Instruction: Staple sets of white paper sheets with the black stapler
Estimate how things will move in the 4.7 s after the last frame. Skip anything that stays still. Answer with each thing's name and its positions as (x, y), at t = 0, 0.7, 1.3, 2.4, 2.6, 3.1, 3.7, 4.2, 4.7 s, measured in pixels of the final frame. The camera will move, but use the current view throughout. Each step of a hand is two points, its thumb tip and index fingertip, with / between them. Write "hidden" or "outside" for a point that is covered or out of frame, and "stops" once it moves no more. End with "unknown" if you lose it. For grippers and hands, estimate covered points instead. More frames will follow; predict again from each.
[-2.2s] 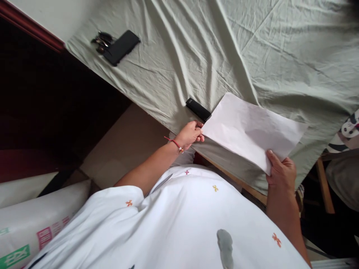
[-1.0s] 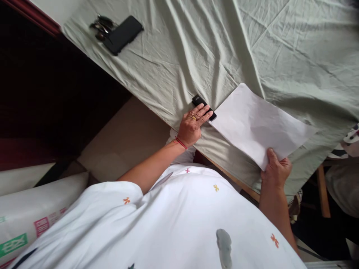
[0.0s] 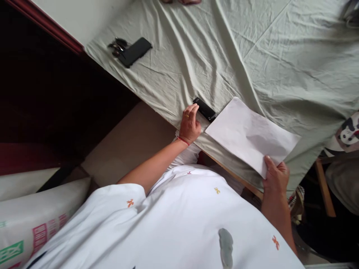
left hand: (199, 119)/(200, 106) (211, 132)/(206, 136) (213, 130)/(208, 134) (213, 132)/(206, 136) (213, 130)/(203, 136) (213, 131)/(203, 137) (211, 132)/(206, 137) (210, 134)/(208, 136) (212, 128)/(209, 132)
right hand: (265, 155)/(268, 154) (267, 161)/(271, 159) (272, 158)/(273, 162) (274, 158)/(272, 162) (274, 158)/(272, 162) (280, 157)/(279, 173) (281, 157)/(278, 172) (274, 155)/(273, 165) (269, 158)/(272, 160)

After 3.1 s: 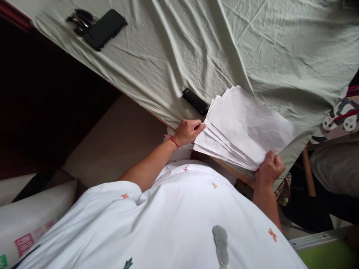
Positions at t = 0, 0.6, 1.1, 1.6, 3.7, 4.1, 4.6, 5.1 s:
stack of white paper sheets: (246, 129) (246, 129) (245, 128) (239, 130) (272, 137) (253, 126) (254, 129) (248, 123)
left hand: (206, 126)/(196, 133) (204, 127)/(199, 132) (203, 129)/(201, 132) (205, 123)/(202, 126) (218, 128)/(207, 131) (221, 126)/(211, 135) (206, 128)/(203, 129) (190, 117)/(193, 117)
right hand: (273, 149)/(271, 164) (274, 149)/(270, 163) (267, 147)/(265, 157) (262, 150)/(265, 152) (261, 152)/(275, 146) (265, 152)/(265, 151) (264, 149)/(267, 150) (261, 142)/(264, 143)

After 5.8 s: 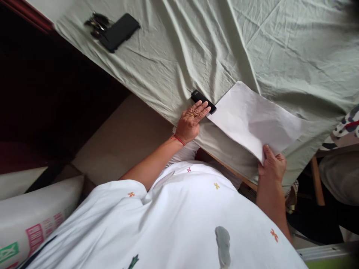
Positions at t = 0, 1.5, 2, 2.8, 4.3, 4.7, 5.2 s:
stack of white paper sheets: (256, 123) (252, 132) (252, 139) (246, 139) (255, 135) stops
left hand: (201, 119)/(210, 108) (202, 120)/(212, 107) (202, 119)/(204, 116) (213, 126)/(206, 133) (211, 137)/(212, 134) (212, 129)/(208, 134) (211, 132)/(207, 135)
right hand: (264, 143)/(268, 146) (265, 155)/(269, 152) (266, 163)/(270, 162) (268, 161)/(269, 160) (275, 160)/(272, 159) stops

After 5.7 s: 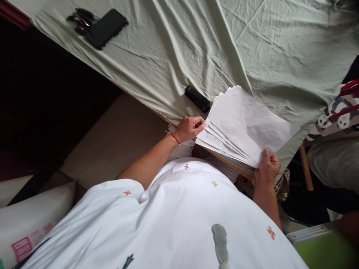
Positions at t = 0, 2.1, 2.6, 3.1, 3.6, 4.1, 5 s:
stack of white paper sheets: (246, 127) (268, 131) (266, 126) (257, 125) (260, 124) (253, 117) (256, 112)
left hand: (205, 126)/(204, 128) (209, 129)/(209, 127) (217, 125)/(213, 126) (220, 127)/(219, 127) (212, 124)/(208, 127) (196, 111)/(197, 114) (192, 114)/(202, 100)

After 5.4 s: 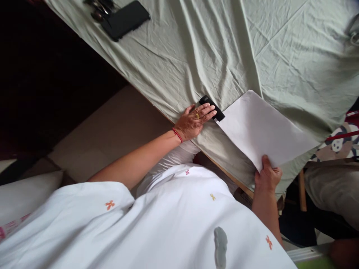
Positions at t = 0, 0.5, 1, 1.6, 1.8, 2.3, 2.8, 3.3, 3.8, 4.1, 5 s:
stack of white paper sheets: (266, 132) (265, 131) (263, 132) (257, 133) (257, 139) (257, 144) (250, 143) (249, 145) (251, 145) stops
left hand: (203, 121)/(217, 113) (203, 122)/(218, 111) (204, 122)/(218, 110) (202, 117)/(212, 103) (199, 118)/(206, 111) (214, 131)/(218, 125) (217, 135)/(213, 138) (216, 138)/(212, 138) (215, 139)/(211, 139) (218, 134)/(205, 139) (217, 131)/(212, 135)
right hand: (264, 154)/(267, 156) (263, 154)/(266, 156) (263, 155)/(267, 157) (261, 156)/(265, 160) (261, 162)/(267, 165) (262, 171)/(270, 170) (263, 168)/(266, 169) (267, 169)/(267, 174) (267, 170)/(268, 172) stops

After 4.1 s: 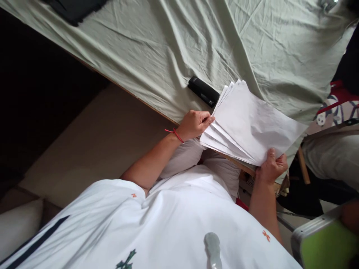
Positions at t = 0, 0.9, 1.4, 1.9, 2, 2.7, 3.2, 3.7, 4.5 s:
left hand: (215, 117)/(202, 126) (213, 115)/(209, 121) (214, 117)/(208, 122) (210, 130)/(210, 124) (209, 129)/(209, 123) (212, 125)/(207, 123) (215, 112)/(211, 114) (212, 108)/(208, 116) (206, 113)/(212, 115)
right hand: (272, 147)/(272, 150) (271, 148)/(273, 148) (271, 148)/(272, 148) (272, 149)/(272, 149) (272, 149)/(272, 149) (272, 149)/(272, 150) (273, 149)/(273, 151) (274, 152)/(274, 153) (277, 153)/(275, 156)

